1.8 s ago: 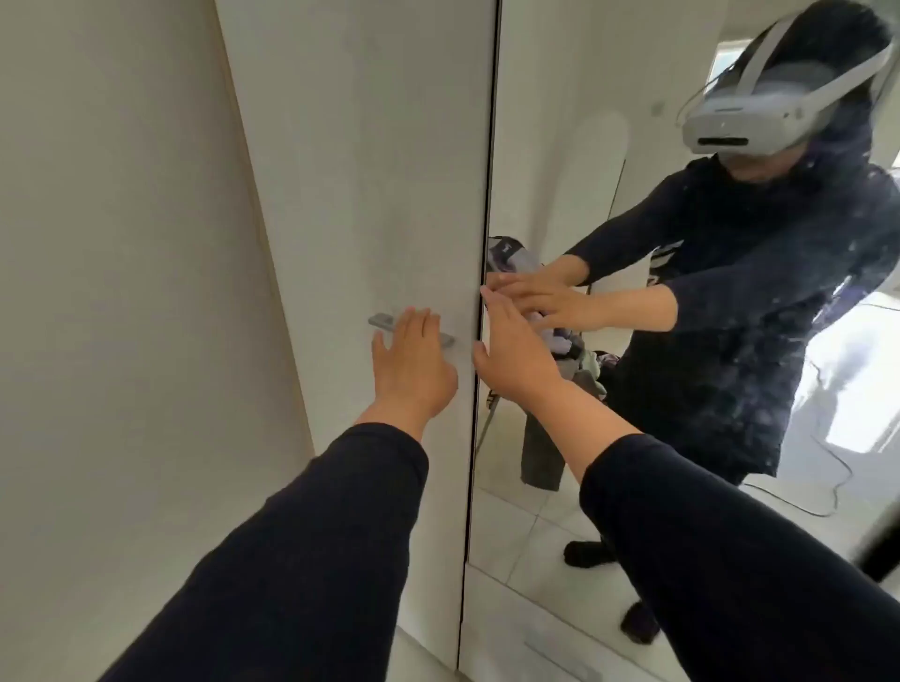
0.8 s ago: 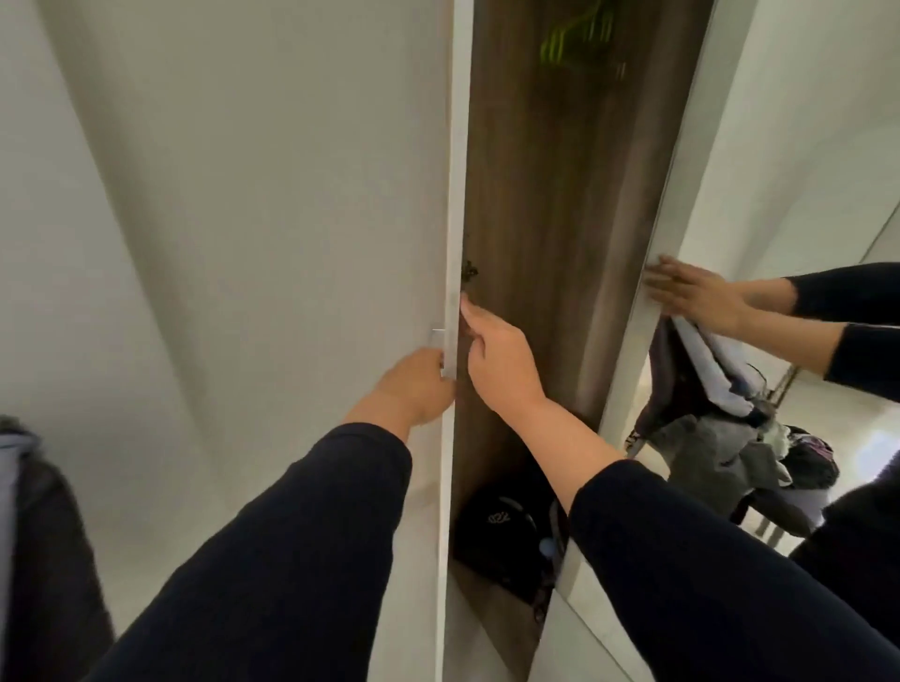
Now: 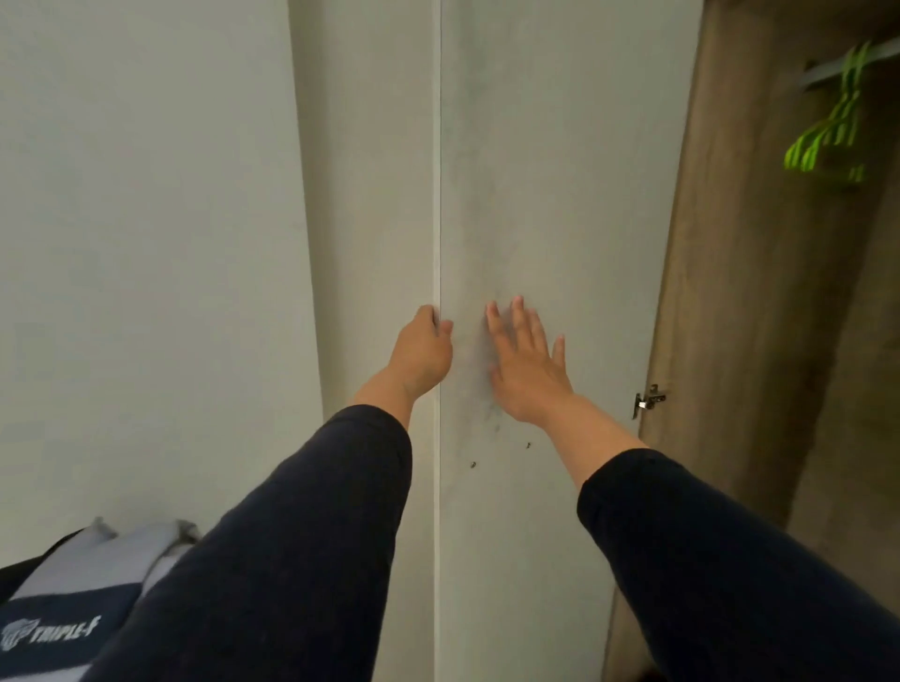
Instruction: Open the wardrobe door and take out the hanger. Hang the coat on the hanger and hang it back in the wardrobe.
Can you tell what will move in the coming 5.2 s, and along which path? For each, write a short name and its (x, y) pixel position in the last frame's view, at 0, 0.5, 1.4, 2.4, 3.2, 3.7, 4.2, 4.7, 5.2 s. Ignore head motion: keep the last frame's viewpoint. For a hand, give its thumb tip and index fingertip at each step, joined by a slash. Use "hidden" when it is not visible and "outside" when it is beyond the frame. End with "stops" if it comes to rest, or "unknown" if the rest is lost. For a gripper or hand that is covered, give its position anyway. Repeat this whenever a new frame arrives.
white wardrobe door: (548, 337) (530, 330) (530, 367) stops
green plastic hanger: (840, 138) (840, 138) (840, 138) (857, 120) outside (864, 275) (747, 399) (587, 475) (233, 618)
green plastic hanger: (820, 138) (820, 138) (820, 138) (809, 131) (802, 145) (827, 158) stops
left hand: (445, 317)/(445, 327) (413, 321)/(416, 309) (690, 226)/(709, 208) (792, 130)/(799, 155) (807, 151)/(797, 158) (859, 297)/(819, 280) (710, 393)/(696, 383) (532, 474)/(529, 455) (130, 603)/(134, 603)
right hand: (501, 363)/(496, 300) (465, 354)/(466, 300) (769, 248)/(775, 228) (832, 132)/(826, 158) (882, 158)/(889, 169) (850, 271)/(828, 279) (878, 433)/(856, 453) (597, 440)/(609, 488) (193, 672)/(213, 650)

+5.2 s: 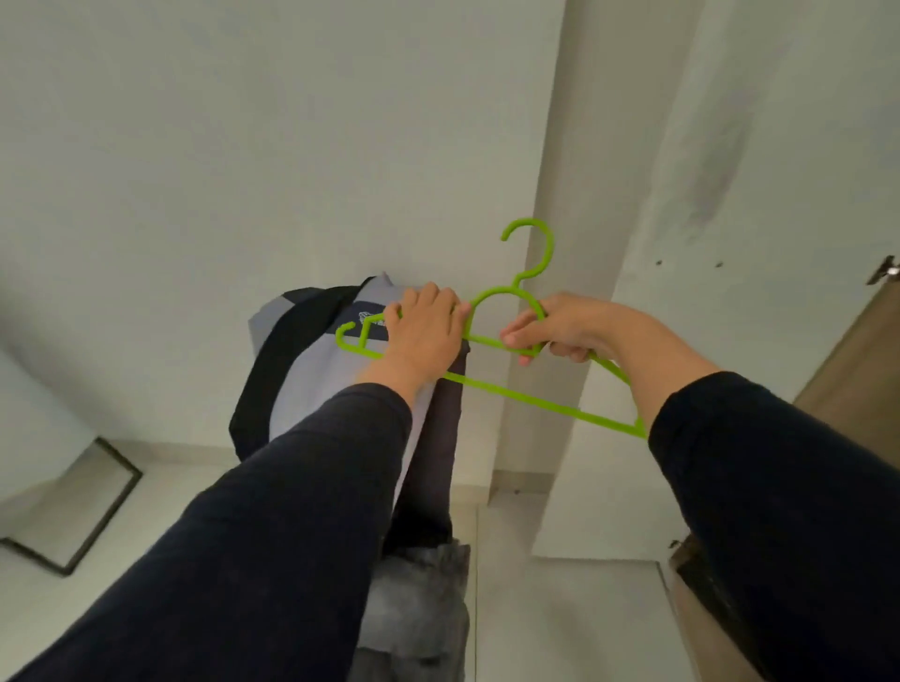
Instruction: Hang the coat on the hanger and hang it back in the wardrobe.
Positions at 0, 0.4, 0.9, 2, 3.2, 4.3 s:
green plastic hanger: (502, 335) (431, 278) (417, 289) (533, 222) (746, 295) outside
grey jacket with navy stripe: (316, 373) (358, 395) (370, 379) (438, 365) (561, 467) (898, 505)
left hand: (460, 299)/(451, 306) (358, 308)/(342, 296) (395, 330)/(377, 301) (454, 257)/(448, 259) (557, 264)/(549, 260) outside
right hand: (501, 343)/(505, 340) (446, 287)/(443, 296) (422, 304)/(420, 305) (524, 257)/(524, 261) (708, 332)/(713, 329) outside

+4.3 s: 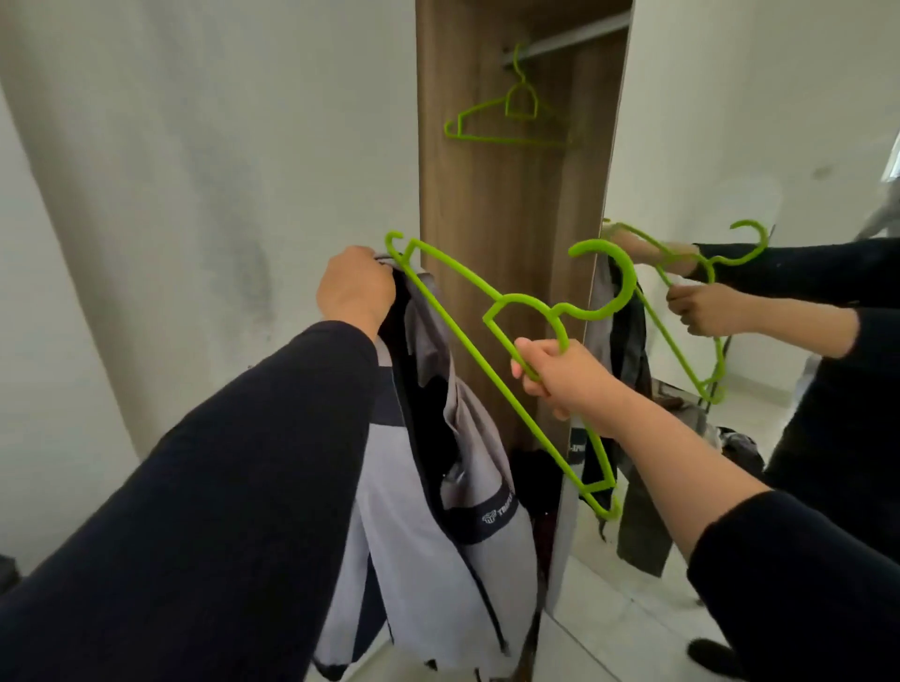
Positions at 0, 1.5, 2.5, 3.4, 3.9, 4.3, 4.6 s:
green plastic hanger: (520, 340) (495, 351) (451, 315) (509, 261) (509, 281) (494, 280) (509, 240)
grey jacket with navy stripe: (429, 499) (470, 524) (470, 502) (509, 471) (483, 469) (470, 449) (486, 389)
left hand: (378, 267)/(384, 277) (472, 321)/(430, 321) (426, 290)/(387, 298) (451, 233)/(432, 259) (423, 247)/(427, 263) (431, 271)/(428, 281) (452, 228)/(446, 238)
right hand: (517, 338)/(514, 376) (525, 362)/(515, 384) (567, 370)/(585, 373) (549, 221)/(559, 224) (557, 261)/(530, 193) (515, 242)/(515, 225) (565, 233)/(566, 224)

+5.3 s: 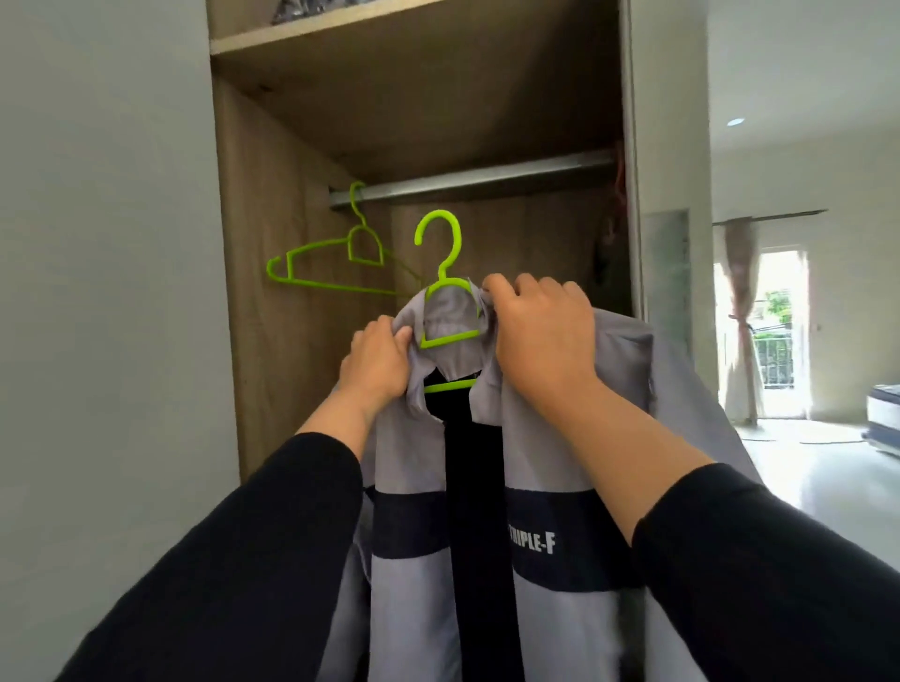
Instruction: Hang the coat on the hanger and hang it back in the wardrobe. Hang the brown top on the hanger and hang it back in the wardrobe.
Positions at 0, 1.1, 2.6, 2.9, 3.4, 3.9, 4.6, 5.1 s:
green plastic hanger: (450, 323) (487, 237) hidden hidden hidden hidden hidden hidden
green plastic hanger: (363, 253) (367, 240) (425, 637) outside hidden hidden hidden hidden
grey jacket with navy stripe: (485, 527) (515, 389) (588, 452) stops
left hand: (401, 324)/(391, 336) (342, 255)/(340, 252) (404, 648)/(368, 670) outside unknown
right hand: (515, 331)/(505, 307) (513, 227)/(514, 230) (412, 579)/(422, 604) outside unknown

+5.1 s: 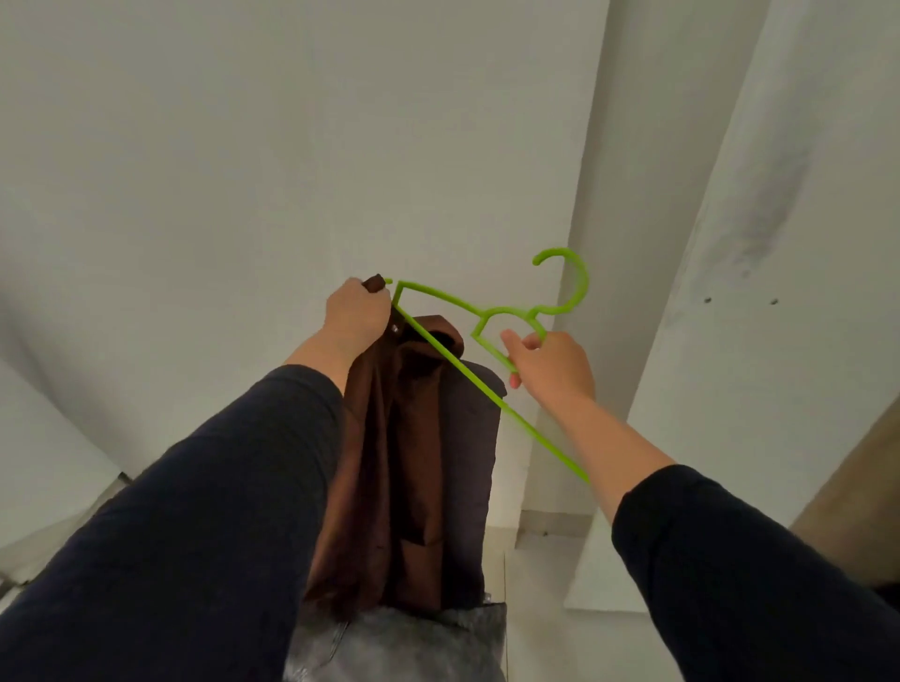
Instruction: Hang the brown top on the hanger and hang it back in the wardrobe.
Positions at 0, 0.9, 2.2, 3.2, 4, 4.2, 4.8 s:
green plastic hanger: (506, 345) outside outside outside outside outside outside
brown long-sleeved top: (387, 464) (616, 435) outside (804, 554) (825, 565) (860, 562) (822, 546)
left hand: (382, 286)/(376, 299) (831, 210)/(812, 244) outside outside outside outside outside
right hand: (512, 331)/(511, 366) outside outside outside outside outside outside

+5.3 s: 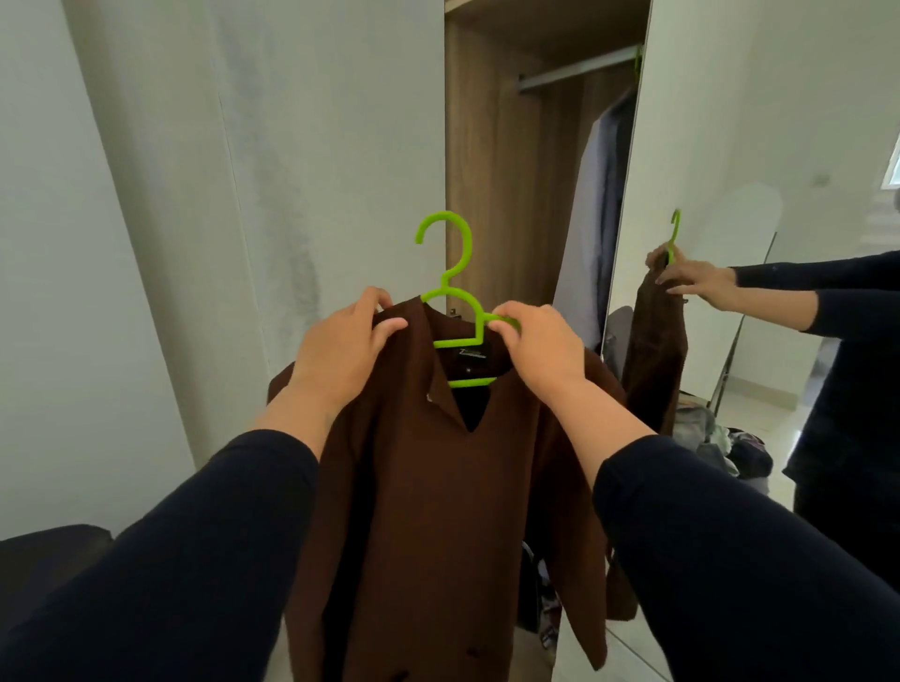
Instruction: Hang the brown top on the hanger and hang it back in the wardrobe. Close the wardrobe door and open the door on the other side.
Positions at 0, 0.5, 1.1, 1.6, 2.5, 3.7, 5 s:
white wardrobe door: (337, 239) (337, 239) (337, 239) (337, 239) (337, 239) (337, 239) (318, 266)
green plastic hanger: (640, 63) (640, 63) (640, 63) (640, 63) (610, 101) (604, 83) (604, 83)
green plastic hanger: (453, 328) (485, 268) (481, 223) (505, 165) (557, 106) (547, 115) (547, 115)
grey jacket with navy stripe: (593, 232) (593, 232) (593, 232) (593, 232) (579, 206) (552, 252) (552, 252)
brown long-sleeved top: (443, 506) (495, 395) (485, 304) (520, 263) (554, 215) (484, 252) (484, 252)
left hand: (397, 312)/(384, 306) (405, 283)/(401, 284) (461, 227)/(453, 230) (563, 156)/(560, 164) (589, 105)/(594, 120) (483, 281)/(472, 260) (357, 293)/(356, 312)
right hand: (495, 315)/(492, 313) (525, 263)/(530, 266) (536, 234)/(538, 230) (558, 173)/(558, 165) (616, 124)/(625, 109) (527, 313)/(524, 268) (351, 373)/(375, 338)

